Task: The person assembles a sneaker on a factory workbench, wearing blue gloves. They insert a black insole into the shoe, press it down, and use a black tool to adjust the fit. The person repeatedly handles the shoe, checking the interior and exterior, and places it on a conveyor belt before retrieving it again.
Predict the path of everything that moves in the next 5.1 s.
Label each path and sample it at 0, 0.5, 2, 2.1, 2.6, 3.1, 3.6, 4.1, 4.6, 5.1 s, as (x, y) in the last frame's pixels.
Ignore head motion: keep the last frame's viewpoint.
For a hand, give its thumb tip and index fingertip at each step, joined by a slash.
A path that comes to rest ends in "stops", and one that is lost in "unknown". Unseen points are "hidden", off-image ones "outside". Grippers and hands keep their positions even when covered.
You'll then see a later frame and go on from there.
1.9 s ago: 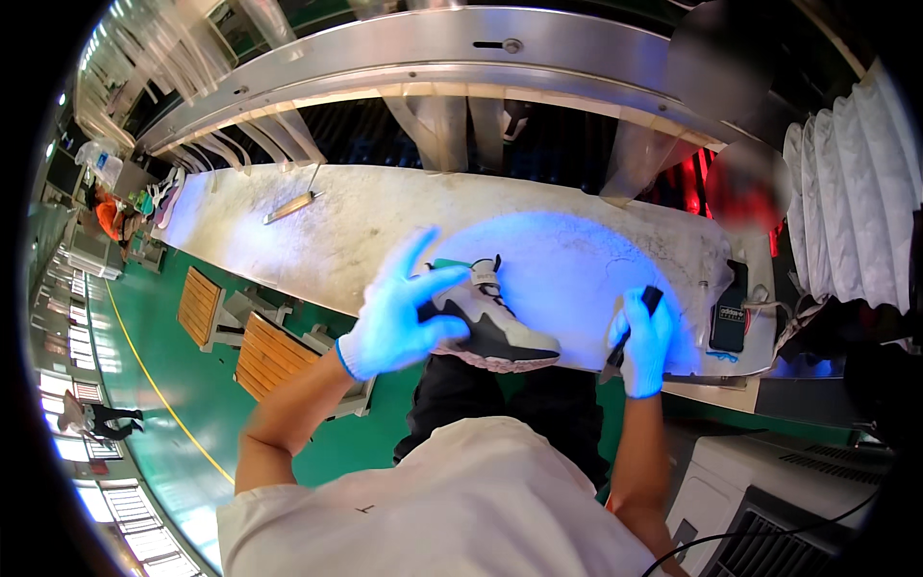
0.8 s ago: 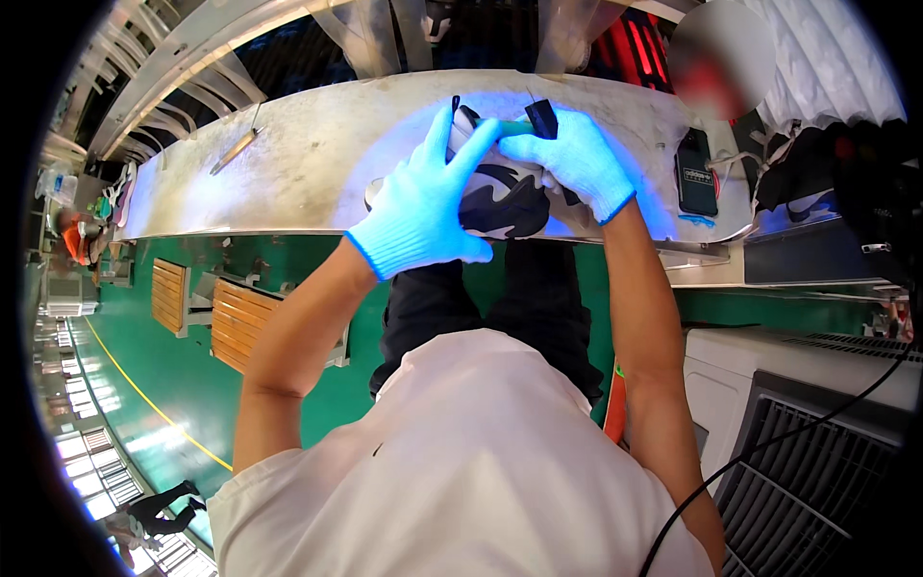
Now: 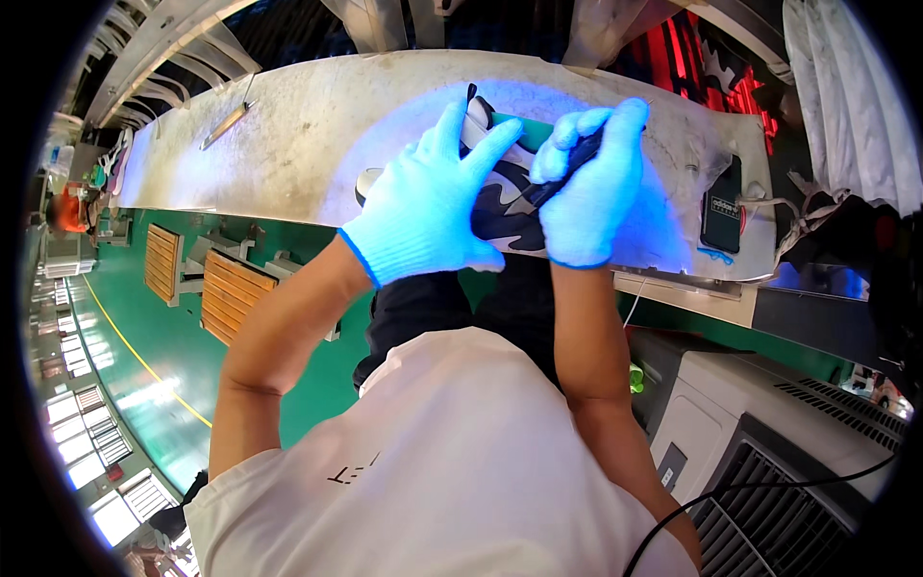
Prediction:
grey and black sneaker on a green last: (498, 185) (501, 190) (498, 196) (503, 193) (501, 202) (500, 195) (499, 203) (489, 218) (480, 212) (466, 244)
black-handled scraper tool: (568, 163) (572, 166) (629, 190) (649, 212) (618, 204) (569, 252) (552, 235) (555, 239) (559, 221) (636, 155)
left hand: (493, 244)/(521, 123) (488, 248)/(515, 138) (488, 250)/(516, 155) (485, 252)/(509, 157) (483, 255)/(507, 161) (479, 255)/(509, 160) (479, 269)/(498, 172) (477, 276)/(484, 190) (471, 268)/(481, 185) (475, 280)/(459, 219)
right hand: (648, 111)/(583, 128) (627, 81)/(585, 128) (657, 125)/(636, 145) (697, 155)/(667, 166) (658, 156)/(616, 179) (622, 183)/(596, 205) (578, 164)/(557, 178) (557, 167)/(544, 186) (556, 153)/(538, 168) (554, 237)/(606, 168)

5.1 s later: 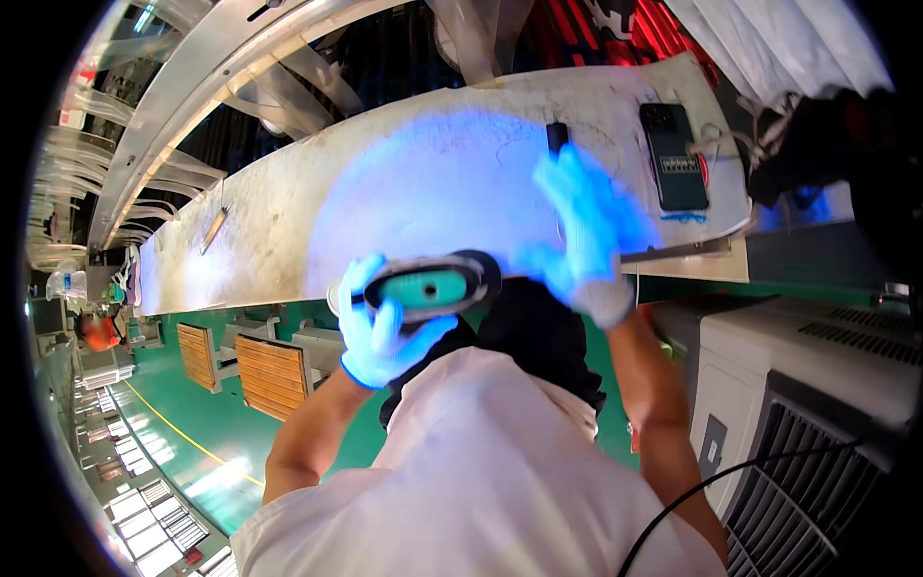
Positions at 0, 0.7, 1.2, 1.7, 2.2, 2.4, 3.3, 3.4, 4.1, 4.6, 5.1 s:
grey and black sneaker on a green last: (425, 287) (436, 238) (410, 216) (436, 201) (429, 174) (428, 176) (413, 218) (430, 233) hidden hidden hidden
black-handled scraper tool: (560, 151) (557, 180) (557, 180) (557, 180) (540, 165) (548, 213) (585, 198) stops
left hand: (449, 315)/(405, 270) (439, 280)/(406, 208) (388, 277)/(352, 195) (442, 250)/(404, 196) (427, 224)/(390, 143) (421, 223)/(386, 144) (407, 266)/(372, 194) (411, 276)/(379, 207) (256, 165)/(226, 130) (163, 45)/(165, 41) (424, 269)/(406, 214)
right hand: (507, 257)/(537, 174) (458, 285)/(462, 228) (453, 230)/(466, 183) (449, 235)/(466, 183) (540, 167)/(569, 133) (532, 208)/(541, 189) (498, 207)/(517, 159) (464, 236)/(468, 191) unknown

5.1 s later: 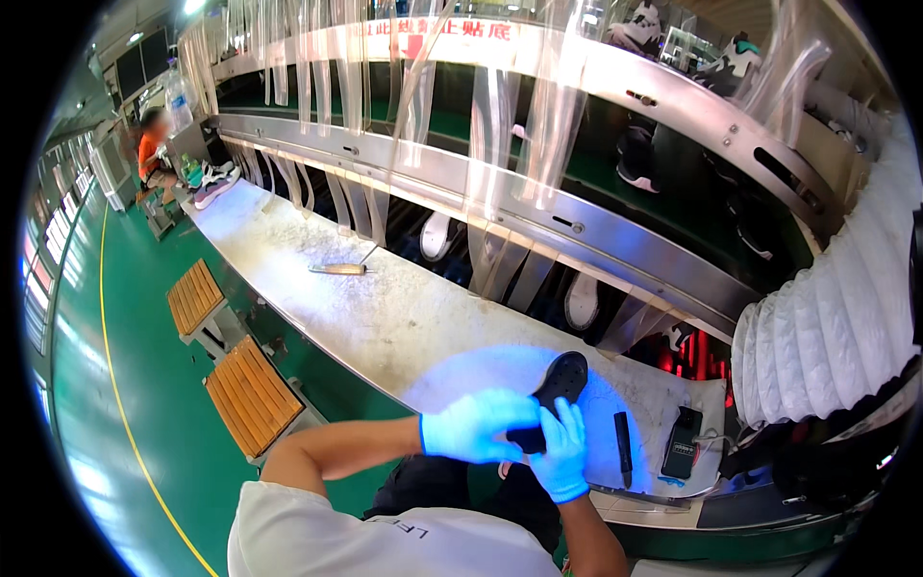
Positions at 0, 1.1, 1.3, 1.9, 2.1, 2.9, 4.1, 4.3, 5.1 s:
black shoe sole: (552, 397) (557, 406) (563, 408) (549, 438) (551, 436) (549, 497) (537, 513) (534, 519) (524, 486)
grey sneaker upper on a green last: hidden (421, 314) (488, 419) (483, 438) (504, 433) (548, 440) (546, 452) (541, 449) (555, 436)
left hand: (513, 442)/(528, 405) (411, 344)/(423, 338) (474, 459)/(490, 448) (448, 483)/(463, 474) (475, 471)/(498, 469) (520, 495)/(527, 485) (523, 513)/(538, 480) (517, 509)/(530, 486) (512, 489)/(525, 454)
right hand: (523, 441)/(544, 410) (544, 456)/(556, 427) (549, 461)/(565, 429) (521, 484)/(554, 468) (527, 484)/(553, 470) (548, 502)/(569, 481) (519, 506)/(565, 492) (496, 510)/(553, 482) (497, 478)/(554, 454)

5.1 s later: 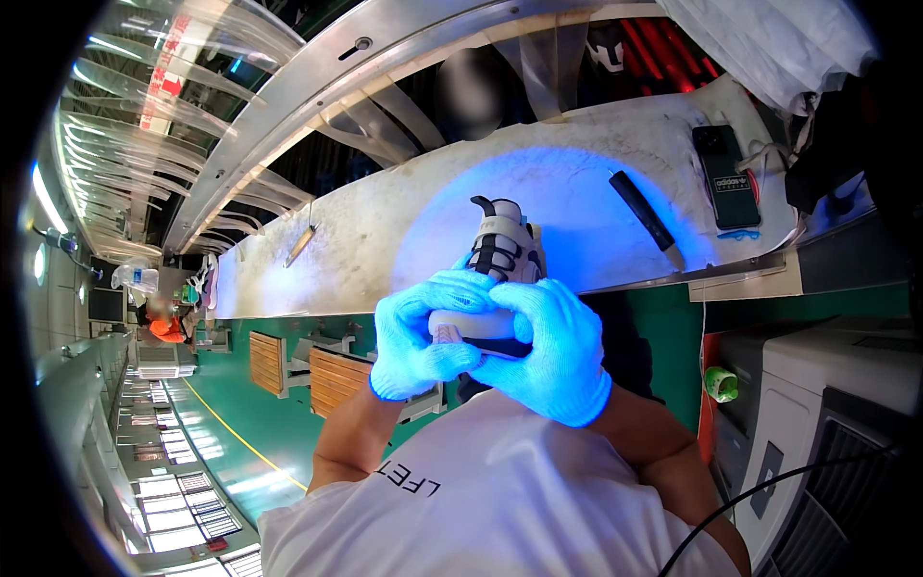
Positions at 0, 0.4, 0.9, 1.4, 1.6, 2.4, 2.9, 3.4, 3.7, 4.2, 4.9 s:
black shoe sole: (493, 346) (471, 334) (470, 327) (456, 302) (461, 301) (451, 292) (452, 303) (462, 319) (463, 315) (465, 317) (493, 303)
grey sneaker upper on a green last: (499, 263) (492, 251) (484, 258) (475, 246) (479, 245) (470, 239) (477, 245) (492, 266) (490, 261) (475, 265) (507, 256)
left hand: (479, 358)/(477, 304) (465, 344)/(451, 300) (438, 323)/(423, 285) (447, 319)/(427, 269) (442, 314)/(432, 264) (425, 295)/(424, 231) (461, 289)/(431, 251) (420, 350)/(449, 271) (421, 341)/(452, 256) (473, 311)/(425, 259) (485, 329)/(465, 256)
right hand: (463, 350)/(497, 290) (440, 337)/(470, 284) (460, 349)/(491, 290) (452, 321)/(482, 256) (461, 327)/(496, 257) (448, 312)/(475, 257) (448, 324)/(476, 260) (468, 338)/(486, 282) (469, 334)/(489, 272) (463, 331)/(480, 269) (522, 341)/(554, 268)

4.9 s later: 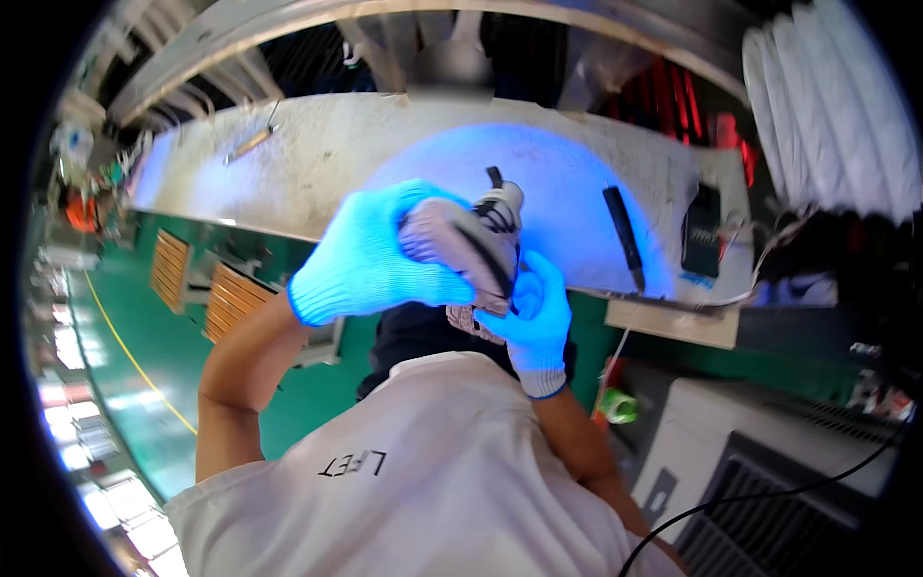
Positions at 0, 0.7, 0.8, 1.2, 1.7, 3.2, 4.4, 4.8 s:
black shoe sole: (464, 267) (519, 318) (494, 316) (428, 343) (511, 387) (544, 345) (527, 278) (528, 272)
grey sneaker upper on a green last: (495, 224) (516, 259) (499, 256) (450, 259) (508, 279) (543, 263) (521, 224) (525, 225)
left hand: (464, 292)/(458, 209) (512, 344)/(473, 306) (502, 352)/(468, 309) (438, 378)/(412, 346) (505, 385)/(496, 351) (537, 352)/(536, 296) (514, 296)/(515, 257) (497, 255)/(509, 211)
right hand: (475, 314)/(524, 251) (496, 362)/(551, 245) (475, 334)/(508, 252) (402, 370)/(431, 285) (494, 402)/(530, 330) (539, 385)/(568, 340) (536, 280)/(555, 251) (572, 268)/(582, 247)

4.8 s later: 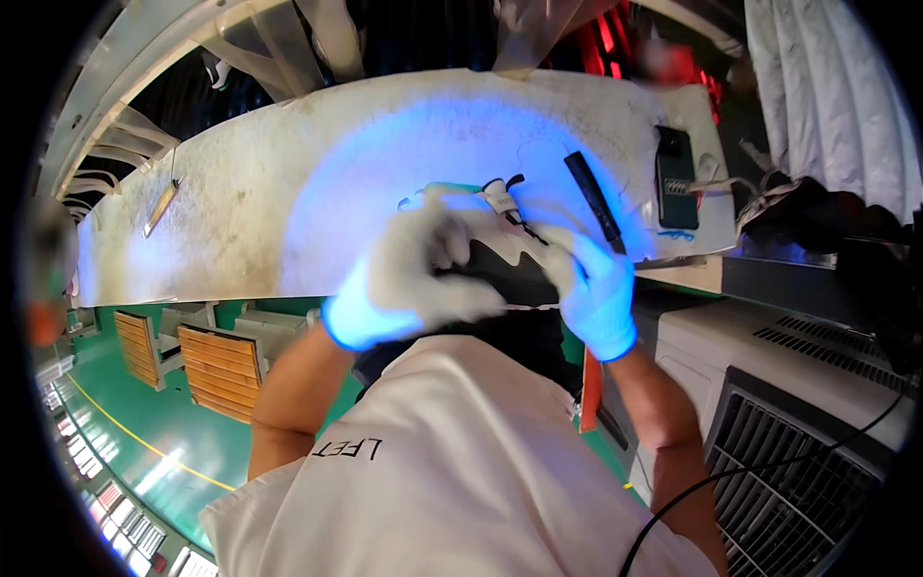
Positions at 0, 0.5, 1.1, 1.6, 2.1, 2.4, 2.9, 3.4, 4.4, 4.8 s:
black shoe sole: (502, 277) (483, 229) (527, 253) (498, 346) (498, 315) (500, 282) (527, 190) (483, 215) (459, 209) (473, 129)
grey sneaker upper on a green last: (486, 224) (428, 181) (550, 195) (473, 292) (494, 237) (500, 200) (549, 77) (489, 120) (452, 132) (474, 57)
left hand: (464, 270)/(465, 215) (408, 244)/(441, 160) (460, 279)/(464, 180) (433, 298)/(531, 278) (448, 281)/(563, 206) (440, 242)/(531, 118) (489, 82)/outside (422, 152)/(495, 31) (384, 174)/(372, 101) (451, 205)/(411, 129)
right hand: (547, 258)/(553, 228) (569, 128)/(522, 132) (553, 315)/(548, 137) (548, 337)/(558, 209) (492, 243)/(487, 195) (507, 218)/(493, 168) (596, 66)/(507, 58) (519, 113)/(460, 110) (474, 173)/(452, 146) (507, 84)/(463, 83)

